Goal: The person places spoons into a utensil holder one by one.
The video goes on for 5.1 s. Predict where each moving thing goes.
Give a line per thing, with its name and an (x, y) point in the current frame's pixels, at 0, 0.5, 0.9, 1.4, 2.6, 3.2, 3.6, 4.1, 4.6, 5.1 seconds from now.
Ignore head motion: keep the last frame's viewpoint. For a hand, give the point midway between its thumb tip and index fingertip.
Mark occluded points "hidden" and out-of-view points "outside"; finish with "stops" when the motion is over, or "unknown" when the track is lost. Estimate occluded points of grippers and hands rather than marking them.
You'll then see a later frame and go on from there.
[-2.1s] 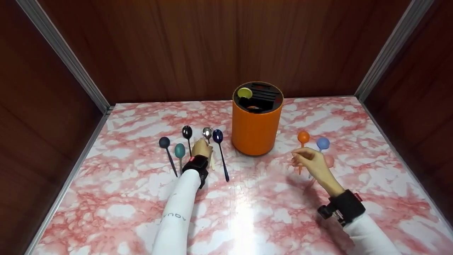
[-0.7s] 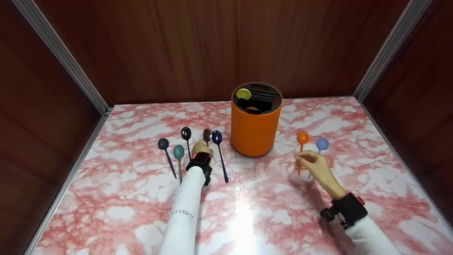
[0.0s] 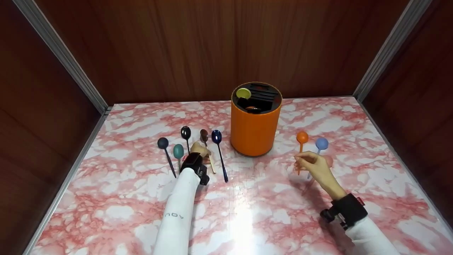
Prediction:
silver spoon with cream handle: (209, 152) (211, 150) (214, 147) (221, 150) (237, 155) (241, 158) (243, 161) (244, 162) (250, 153) (256, 136)
left hand: (213, 150) (215, 147) (220, 145) (227, 150) (244, 156) (247, 160) (249, 162) (250, 163) (244, 162) (241, 167)
right hand: (299, 154) (298, 155) (295, 154) (292, 157) (259, 168) (253, 171) (253, 172) (251, 171) (256, 163) (260, 147)

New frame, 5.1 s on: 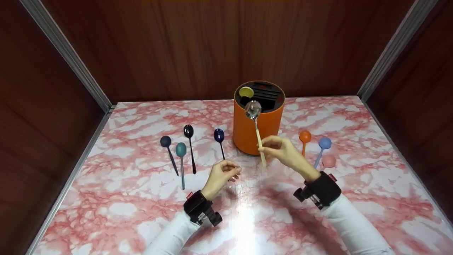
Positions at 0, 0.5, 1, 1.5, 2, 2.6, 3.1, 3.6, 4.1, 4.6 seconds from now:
silver spoon with cream handle: (258, 135) (267, 112) (273, 91) (280, 73) (274, 73) (270, 80) (265, 105) (252, 97) stops
right hand: (263, 146) (270, 126) (275, 107) (278, 89) (273, 87) (271, 93) (271, 94) (275, 93) (286, 91) (303, 97)

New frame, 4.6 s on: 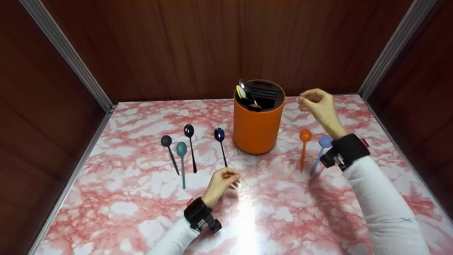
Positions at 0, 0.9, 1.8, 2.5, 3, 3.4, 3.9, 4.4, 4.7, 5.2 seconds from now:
orange plastic spoon: (304, 150) (304, 150) (304, 150) (304, 150) (303, 151) (303, 151) (302, 151) (301, 150) (302, 146) (307, 132)
right hand: (303, 95) (310, 119) (309, 135) (309, 142) (306, 143) (305, 144) (306, 145) (305, 145) (306, 137) (311, 123)

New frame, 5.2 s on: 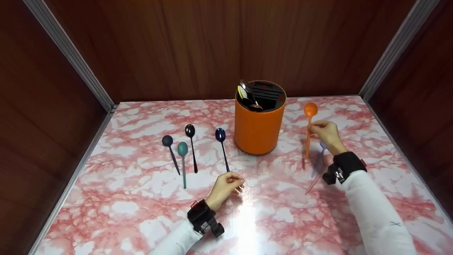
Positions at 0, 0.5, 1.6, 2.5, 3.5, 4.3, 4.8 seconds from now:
orange plastic spoon: (309, 132) (307, 120) (302, 92) (291, 75) (276, 81) (274, 92) (254, 97)
right hand: (312, 124) (311, 113) (305, 87) (295, 71) (281, 77) (276, 90) (279, 93)

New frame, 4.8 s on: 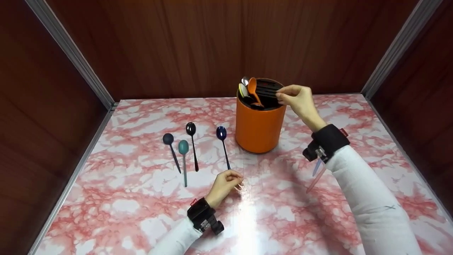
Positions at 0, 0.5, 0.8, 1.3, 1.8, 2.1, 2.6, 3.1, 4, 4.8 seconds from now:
left hand: (247, 176) (247, 175) (246, 175) (244, 173) (238, 169) (234, 166) (226, 161) (209, 154) (190, 148) (185, 153)
right hand: (281, 91) (284, 95) (286, 100) (289, 114) (286, 126) (286, 133) (288, 143) (289, 150) (294, 156) (297, 159)

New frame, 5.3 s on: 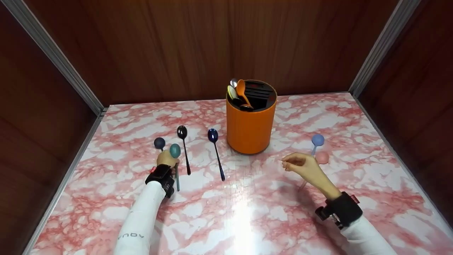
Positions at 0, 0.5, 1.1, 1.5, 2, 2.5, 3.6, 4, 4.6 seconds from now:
teal spoon: (176, 166) (177, 165) (183, 160) (187, 155) (195, 153) (205, 154) (232, 160) (240, 160) (246, 162)
left hand: (180, 157) (181, 155) (187, 148) (191, 144) (197, 144) (205, 146) (232, 153) (240, 155) (247, 156)
right hand: (287, 160) (286, 161) (284, 161) (285, 161) (283, 162) (279, 162) (257, 167) (252, 168) (249, 169)

